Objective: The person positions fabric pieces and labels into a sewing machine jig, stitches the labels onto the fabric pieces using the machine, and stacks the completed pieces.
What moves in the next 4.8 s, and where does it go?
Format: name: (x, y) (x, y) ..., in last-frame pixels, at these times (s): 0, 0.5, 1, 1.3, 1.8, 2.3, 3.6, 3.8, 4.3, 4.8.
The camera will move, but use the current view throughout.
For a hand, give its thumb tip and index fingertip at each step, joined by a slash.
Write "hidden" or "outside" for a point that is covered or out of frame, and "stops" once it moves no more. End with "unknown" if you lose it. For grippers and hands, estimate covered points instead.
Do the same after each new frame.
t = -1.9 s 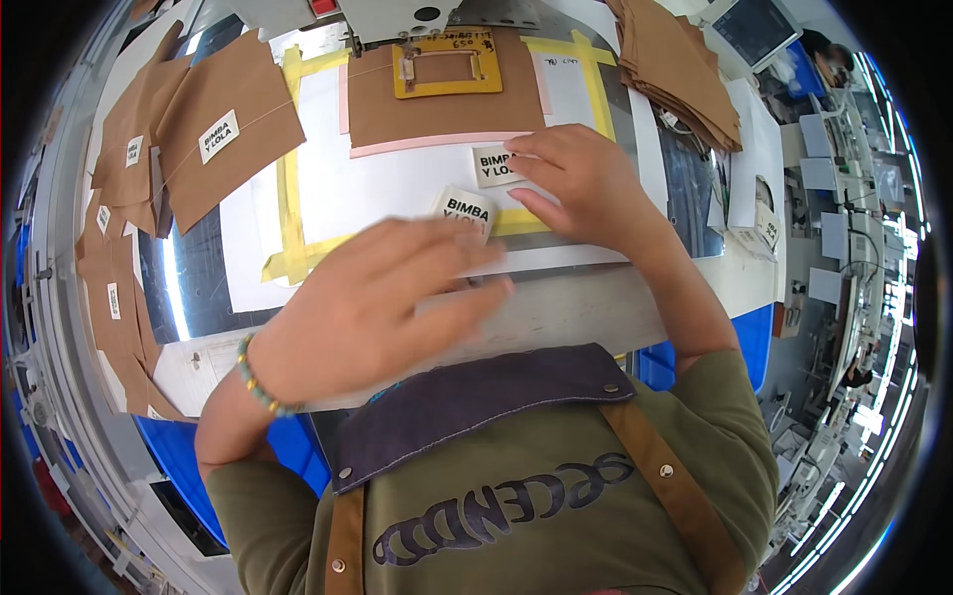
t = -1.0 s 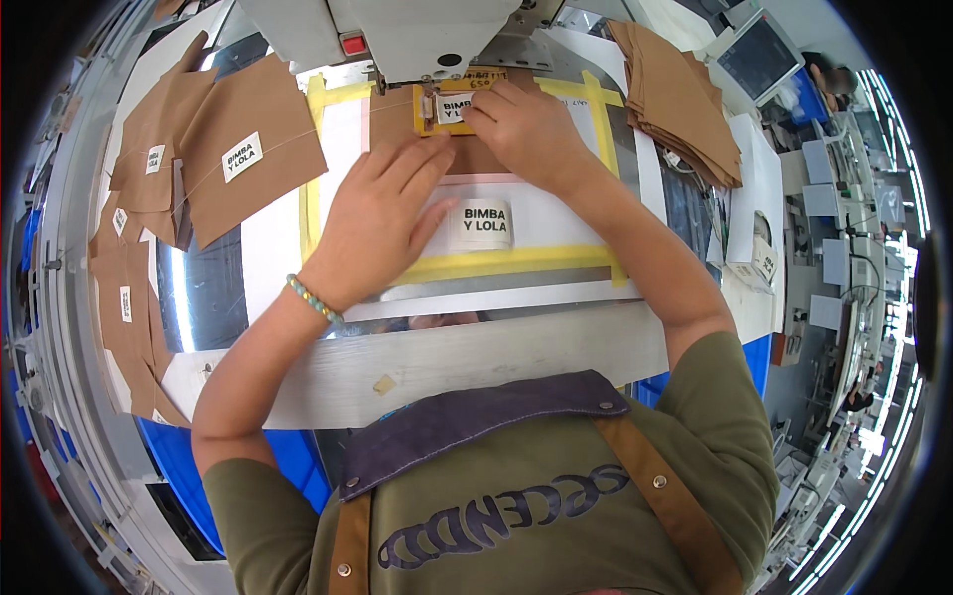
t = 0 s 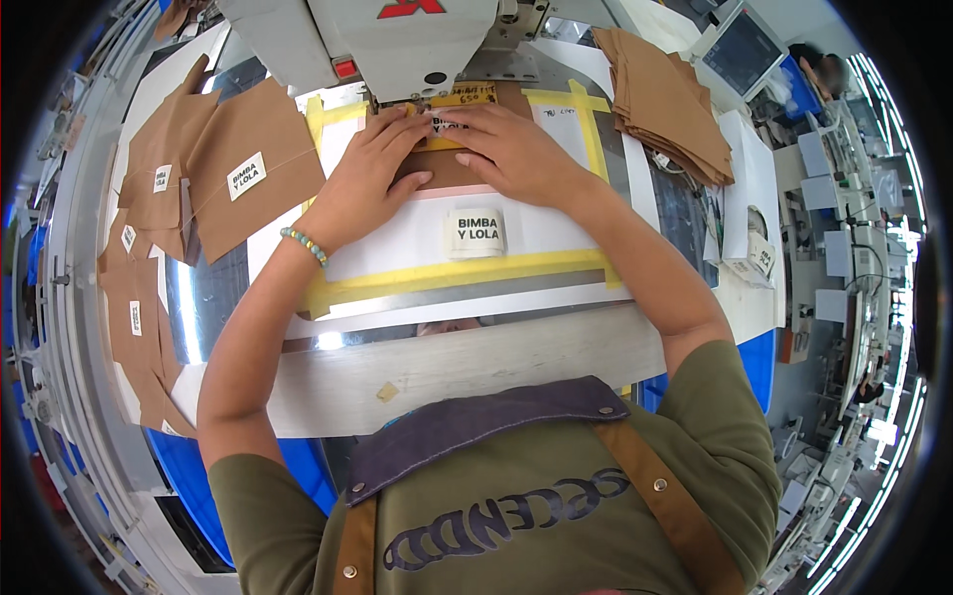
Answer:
brown fabric piece: (444, 161) (444, 161) (432, 153) (426, 138) (462, 129) (424, 151) (422, 142) (419, 132) (410, 137) (445, 144)
white BIMBA Y LOLA label: (447, 126) (449, 124) (448, 113) (446, 101) (453, 103) (413, 123) (411, 116) (402, 108) (403, 114) (441, 122)
left hand: (421, 171)/(428, 130) (510, 413)/(552, 376) outside outside (377, 195)/(389, 147) (390, 171)/(399, 129) (400, 158)/(412, 124) (395, 144)/(409, 111) (337, 167)/(335, 121) (364, 172)/(377, 140)
right hand: (463, 157)/(442, 134) (456, 159)/(441, 139) (451, 146)/(442, 123) (443, 133)/(435, 109) (571, 93)/(564, 75) (581, 90)/(574, 82) (573, 97)/(569, 93) (572, 100)/(567, 94) (586, 89)/(579, 80) (689, 135)/(687, 123)

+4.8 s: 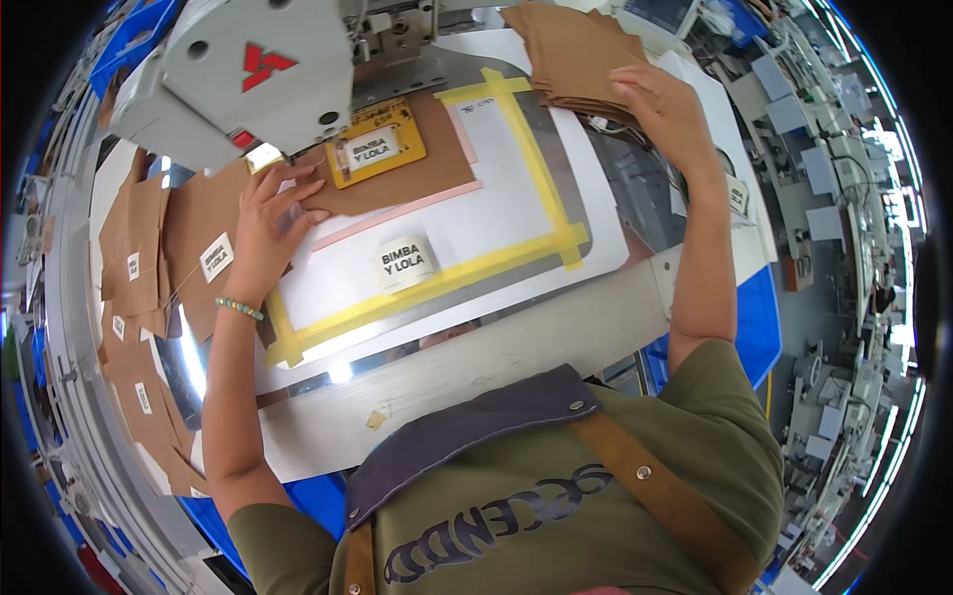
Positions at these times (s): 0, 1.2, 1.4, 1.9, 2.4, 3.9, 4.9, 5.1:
brown fabric piece: (380, 167) (214, 222) stops
brown fabric piece: (578, 57) (557, 61) (550, 63) (499, 100) (494, 106) (435, 137) (372, 170) (370, 171)
white BIMBA Y LOLA label: (371, 147) (209, 227) stops
left hand: (312, 215)/(316, 181) (329, 234)/(341, 201) (399, 213)/(417, 177) (432, 198)/(433, 168) (426, 182)/(421, 177) (354, 224)/(365, 204) (335, 275)/(321, 222) (340, 274)/(325, 221)
right hand: (621, 89)/(617, 78) (524, 106)/(522, 101) (510, 121)/(502, 112) (476, 168)/(471, 159) (579, 93)/(576, 92) (653, 65)/(657, 45) (465, 216)/(446, 157) (463, 211)/(441, 155)

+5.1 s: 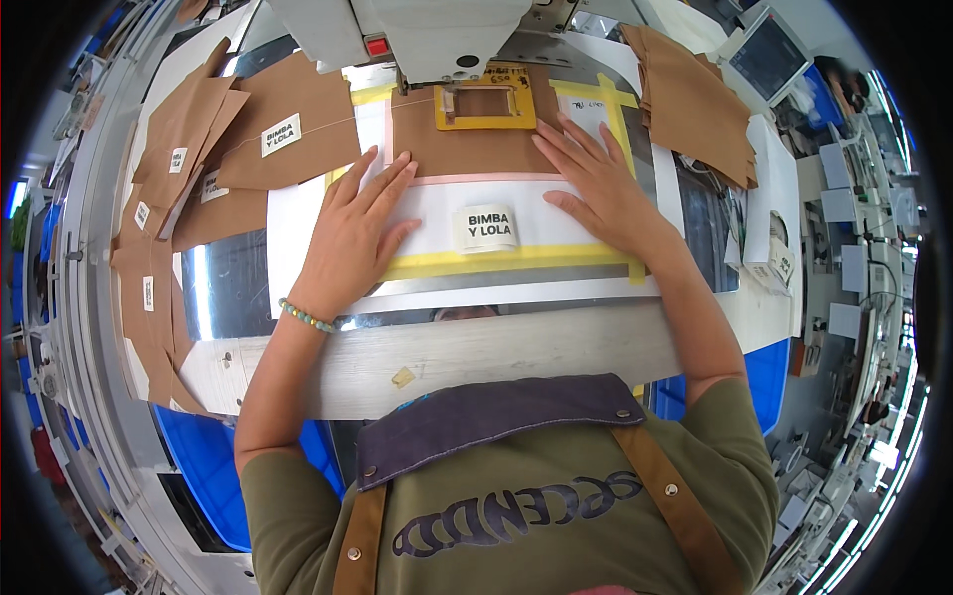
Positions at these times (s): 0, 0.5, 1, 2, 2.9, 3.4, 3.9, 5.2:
white BIMBA Y LOLA label: hidden hidden hidden hidden (485, 210) (475, 111) (478, 110) (470, 107)
left hand: (406, 222)/(410, 164) (399, 215)/(405, 161) (400, 221)/(406, 171) (403, 221)/(402, 169) (455, 254)/(470, 196) (452, 185)/(462, 129) (461, 169)/(466, 118) (390, 166)/(393, 128)
right hand: (545, 198)/(539, 139) (579, 200)/(579, 142) (558, 214)/(560, 151) (569, 207)/(555, 162) (509, 220)/(503, 200) (500, 132)/(487, 110) (506, 150)/(504, 124) (476, 144)/(463, 120)

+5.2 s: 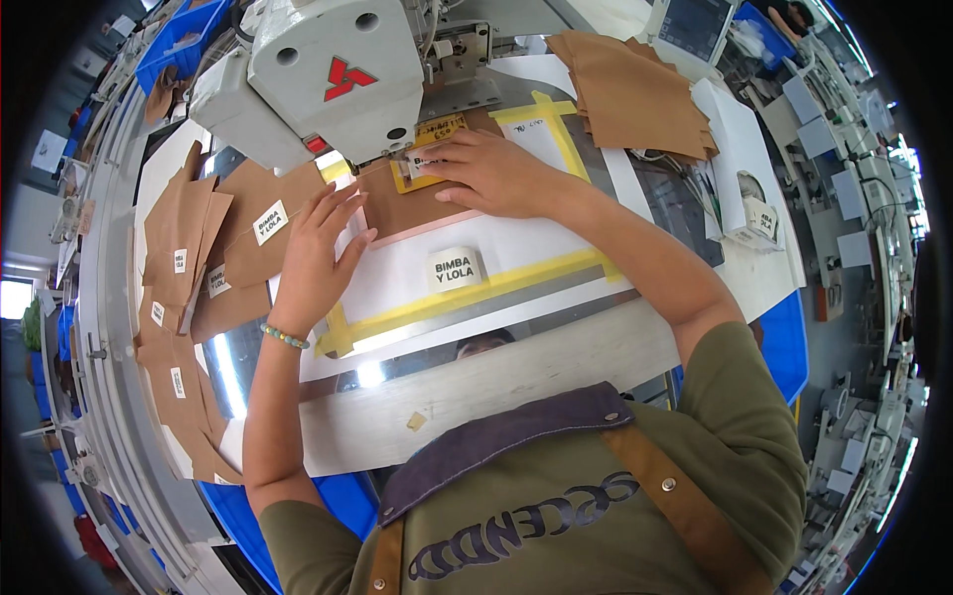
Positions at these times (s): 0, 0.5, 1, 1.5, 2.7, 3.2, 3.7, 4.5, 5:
brown fabric piece: (271, 220) (271, 220) (271, 220) (271, 220) (271, 220) (271, 220) (271, 220) (271, 220) (227, 253)
brown fabric piece: (424, 193) (423, 176) (442, 170) (412, 193) (407, 180) (394, 187) (417, 189) (311, 220) (311, 220)
white BIMBA Y LOLA label: (270, 223) (270, 223) (270, 223) (270, 223) (270, 223) (270, 223) (270, 223) (270, 223) (219, 253)
white BIMBA Y LOLA label: (426, 162) (416, 148) (425, 147) (394, 173) (389, 160) (391, 160) (420, 162) (313, 222) (313, 222)
labelled brown fabric piece: (228, 299) (228, 299) (228, 299) (228, 299) (228, 299) (228, 299) (228, 299) (200, 255) (215, 325)
labelled brown fabric piece: (180, 254) (180, 254) (180, 254) (180, 254) (180, 254) (180, 254) (180, 254) (164, 285) (170, 358)
left hand: (368, 235)/(362, 200) (364, 234)/(363, 198) (389, 215)/(384, 171) (392, 218)/(396, 183) (390, 197)/(392, 166) (348, 221)/(336, 175) (367, 213)/(369, 192) (216, 248)/(212, 238) (203, 296)/(201, 316)
right hand: (439, 195)/(424, 175) (441, 184)/(427, 156) (537, 103)/(532, 90) (540, 102)/(534, 92) (538, 108)/(534, 102) (485, 185)/(471, 167) (495, 205)/(490, 188) (557, 186)/(553, 178) (575, 192)/(571, 186)

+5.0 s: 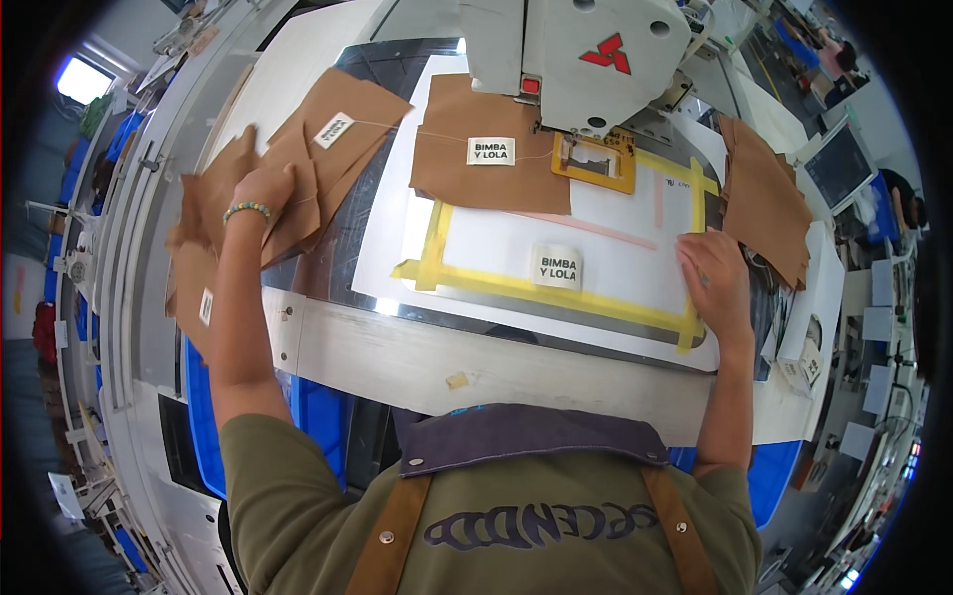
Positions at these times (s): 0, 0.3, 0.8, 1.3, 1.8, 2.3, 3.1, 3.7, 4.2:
brown fabric piece: (340, 134) (300, 175) (318, 147) stops
brown fabric piece: (488, 149) (488, 149) (470, 145) (479, 139) (464, 138) (457, 127) (441, 125) stops
brown fabric piece: (764, 196) (764, 196) (764, 196) (765, 191) (677, 198) (682, 196) (582, 181) stops
white BIMBA Y LOLA label: (334, 129) (298, 172) (333, 141) stops
white BIMBA Y LOLA label: (491, 150) (491, 150) (475, 141) (482, 132) (469, 136) (458, 127) (434, 123) stops
labelled brown fabric piece: (287, 193) (252, 250) hidden hidden hidden hidden hidden hidden hidden
left hand: (290, 162)/(275, 179) (244, 204)/(231, 223) (378, 152)/(368, 117) (404, 143)/(413, 123) (569, 219)/(581, 213) (458, 163)/(451, 106) (403, 144)/(401, 94) (500, 236)/(524, 191) (496, 241)/(516, 199)
right hand: (685, 256)/(685, 249) (688, 258)/(689, 252) (738, 246)/(740, 231) (728, 220)/(728, 211) (624, 250)/(617, 237) (634, 244)/(620, 223) (579, 224)/(572, 187) (638, 273)/(643, 228) (637, 275)/(644, 220)

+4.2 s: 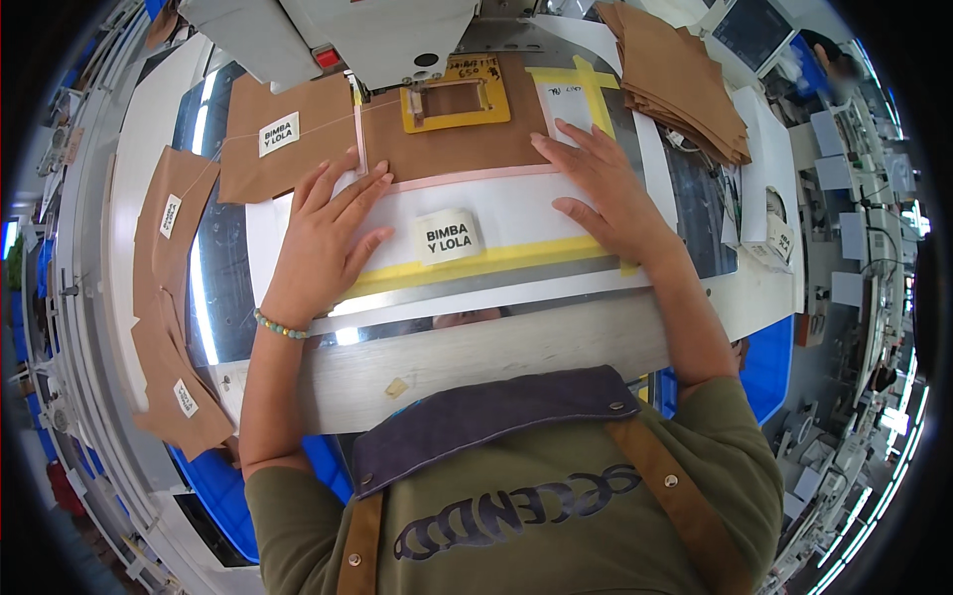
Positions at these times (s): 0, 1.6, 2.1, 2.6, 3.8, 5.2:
white BIMBA Y LOLA label: hidden hidden hidden (444, 234) (449, 105) (443, 93)
left hand: (383, 227)/(386, 176) (377, 222)/(379, 167) (381, 222)/(382, 168) (427, 274)/(428, 207) (434, 165)/(435, 115) (397, 195)/(401, 162)
right hand: (550, 205)/(538, 142) (552, 195)/(544, 139) (549, 201)/(534, 158) (471, 257)/(465, 243) (476, 149)/(476, 115) (453, 131)/(440, 98)

